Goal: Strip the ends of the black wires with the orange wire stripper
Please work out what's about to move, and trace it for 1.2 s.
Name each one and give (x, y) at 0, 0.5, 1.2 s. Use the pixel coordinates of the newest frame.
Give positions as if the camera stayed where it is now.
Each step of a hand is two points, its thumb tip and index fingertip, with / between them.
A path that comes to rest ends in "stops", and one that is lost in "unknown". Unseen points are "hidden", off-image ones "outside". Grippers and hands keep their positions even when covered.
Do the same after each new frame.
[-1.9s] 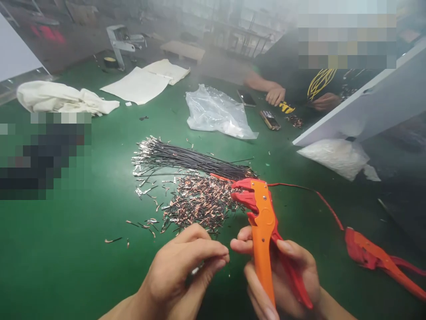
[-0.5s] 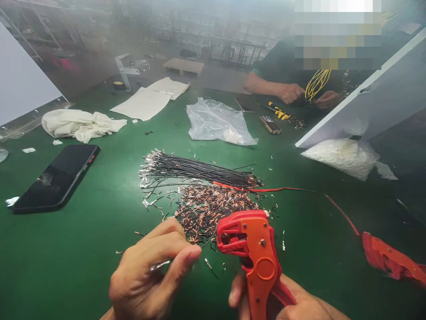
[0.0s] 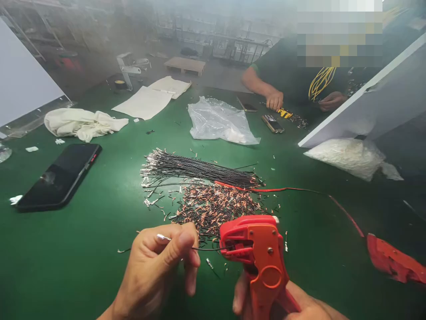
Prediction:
short black wire with metal terminal: (193, 248) (197, 239) (211, 248)
left hand: (192, 232)/(195, 270) (197, 225)/(199, 256) (215, 242)/(215, 257)

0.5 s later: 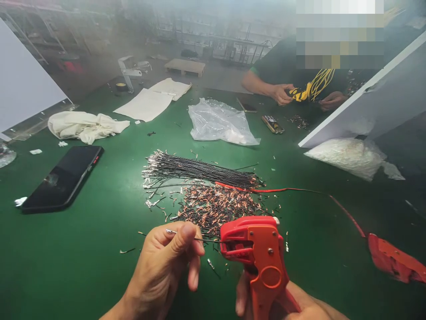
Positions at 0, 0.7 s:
short black wire with metal terminal: (198, 239) (212, 248)
left hand: (199, 226)/(200, 256) (216, 242)/(216, 257)

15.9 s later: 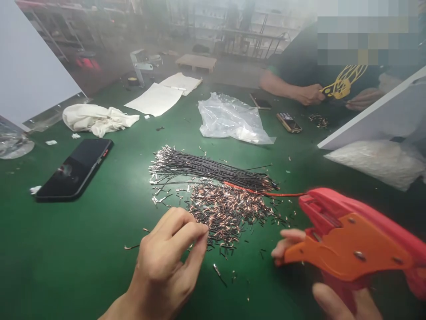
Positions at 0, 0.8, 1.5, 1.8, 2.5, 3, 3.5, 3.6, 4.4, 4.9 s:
orange and red wire stripper: hidden (255, 263) (253, 261) (253, 261) (253, 261) (253, 261) (255, 263) (256, 263) (276, 255) (268, 258)
short black wire with metal terminal: hidden hidden (245, 287) (244, 280) (239, 277) (236, 264) (219, 242) (219, 243) (221, 245) (231, 251)
left hand: (200, 231)/(209, 236) (215, 257)/(226, 264) (231, 280)/(240, 292) (234, 279)/(239, 292) (224, 277)/(228, 295) (221, 264)/(227, 268) (212, 248)/(220, 248) (211, 248)/(220, 251) (207, 251)/(217, 248) (215, 257)/(227, 257)

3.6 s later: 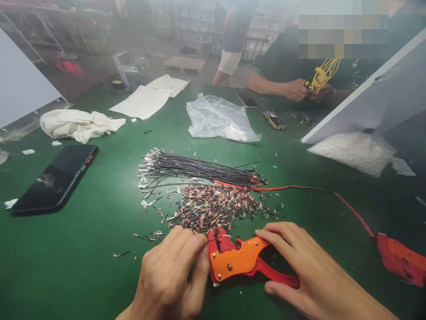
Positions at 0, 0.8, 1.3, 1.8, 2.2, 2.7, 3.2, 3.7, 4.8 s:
orange and red wire stripper: (246, 258) (259, 246) (252, 250) (254, 257) (254, 259) (255, 268) (251, 251) (251, 246) (266, 235)
short black wire with metal terminal: (208, 241) (209, 243) (219, 247) (228, 264) hidden hidden hidden hidden (231, 265)
left hand: (200, 247)/(209, 248) (195, 250)/(205, 246) (204, 256)/(215, 254) (217, 273)/(229, 279) (219, 272)/(231, 280) (219, 280)/(235, 278) (218, 267)/(232, 272) (220, 263)/(228, 269) (219, 269)/(230, 268)
right hand: (271, 274)/(256, 238) (298, 319)/(239, 282) outside/(238, 300) (285, 302)/outside (270, 282)/outside (274, 296)/outside (268, 283)/(263, 313) (270, 274)/(251, 305) (296, 296)/(238, 246)

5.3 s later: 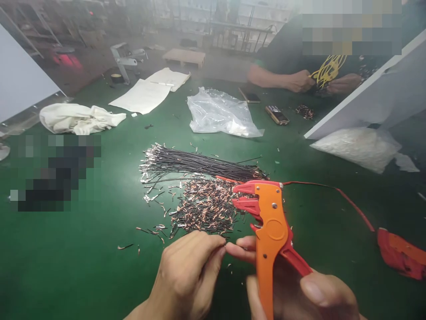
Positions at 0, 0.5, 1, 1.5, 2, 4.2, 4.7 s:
orange and red wire stripper: (273, 232) (269, 240) (261, 242) (259, 242) (259, 241) hidden hidden
short black wire with metal terminal: (226, 242) (210, 233) (220, 247) (214, 241) (215, 243) (200, 239) (200, 238)
left hand: (218, 249)/(227, 250) (204, 235)/(209, 244) (209, 250)/(215, 250) (201, 248)/(208, 252) (205, 249)/(210, 253) (198, 232)/(193, 255) (203, 232)/(196, 254)
right hand: (308, 291)/(247, 246) outside/(240, 256) (307, 319)/(234, 272) (304, 318)/(235, 272) (305, 315)/(236, 274) unknown

